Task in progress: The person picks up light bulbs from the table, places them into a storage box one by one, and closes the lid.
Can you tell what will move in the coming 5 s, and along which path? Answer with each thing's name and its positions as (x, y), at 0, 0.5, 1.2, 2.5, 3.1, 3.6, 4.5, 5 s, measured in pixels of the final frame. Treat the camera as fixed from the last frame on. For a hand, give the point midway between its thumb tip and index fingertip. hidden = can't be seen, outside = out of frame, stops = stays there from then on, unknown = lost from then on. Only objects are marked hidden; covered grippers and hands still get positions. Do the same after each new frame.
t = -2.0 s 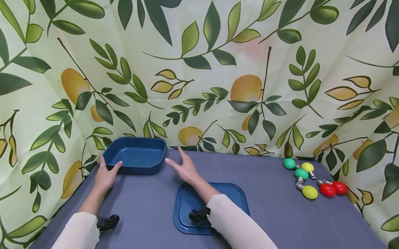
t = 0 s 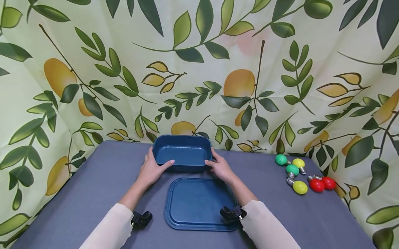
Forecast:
blue storage box: (182, 153) (198, 155) (202, 155) (208, 153) (209, 154) (208, 154) hidden hidden
left hand: (161, 154) (176, 158) (181, 162) (184, 149) unknown
right hand: (211, 154) (226, 158) (228, 167) (237, 164) (238, 163) (247, 163) (289, 174) (294, 178)

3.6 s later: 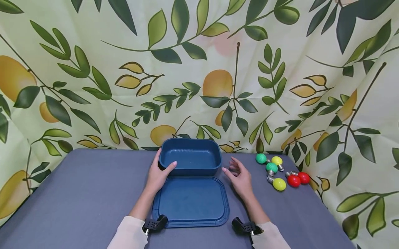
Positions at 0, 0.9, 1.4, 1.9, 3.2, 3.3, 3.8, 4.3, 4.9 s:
yellow light bulb: (279, 184) (279, 184) (273, 182) (265, 182) (263, 184) (261, 184) (252, 178) (234, 160) (221, 146)
right hand: (229, 164) (269, 172) (273, 175) (266, 177) (260, 177) (259, 176) (253, 167) (236, 151) (226, 135)

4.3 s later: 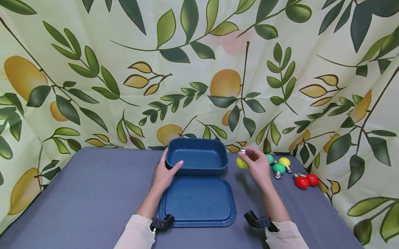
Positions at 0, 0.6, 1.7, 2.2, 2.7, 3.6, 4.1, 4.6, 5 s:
yellow light bulb: (242, 161) (228, 146) (221, 152) (220, 156) (219, 158) (217, 161) stops
right hand: (244, 152) (234, 135) (226, 146) (224, 150) (224, 153) stops

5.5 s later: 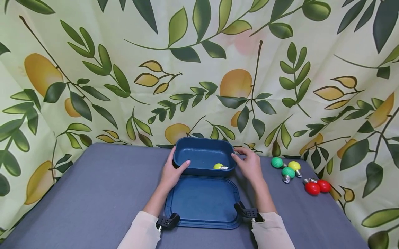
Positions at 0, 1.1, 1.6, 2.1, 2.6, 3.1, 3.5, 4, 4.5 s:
green light bulb: (277, 163) hidden (272, 159) (274, 161) (269, 163) (263, 165) (258, 163) (250, 156) (240, 143)
right hand: (235, 152) (269, 155) (275, 156) (277, 160) (269, 163) (264, 164) (259, 161) (252, 153) (240, 141)

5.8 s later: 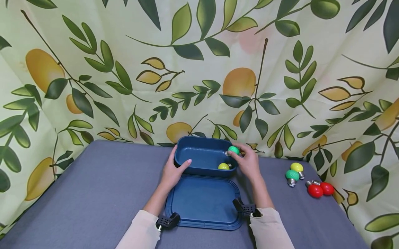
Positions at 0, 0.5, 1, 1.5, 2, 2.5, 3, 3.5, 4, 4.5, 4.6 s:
green light bulb: (233, 151) (230, 153) (229, 155) (228, 156) stops
right hand: (233, 149) (230, 151) (229, 154) (228, 156) (228, 156) (228, 155) (238, 151) (259, 157) (276, 161) (288, 170) (289, 171)

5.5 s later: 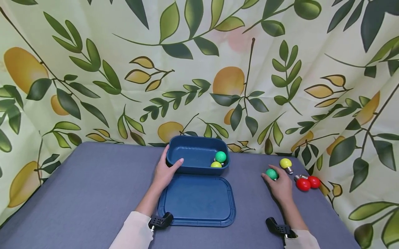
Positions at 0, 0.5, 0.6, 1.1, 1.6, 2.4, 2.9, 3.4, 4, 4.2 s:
green light bulb: (272, 174) (273, 174) (273, 174) (276, 172) (275, 171) (277, 171) (280, 168) (265, 149) (234, 137) (229, 134)
right hand: (270, 171) (274, 172) (274, 171) (277, 170) (278, 169) (280, 169) (286, 164) (270, 144) (238, 132) (230, 130)

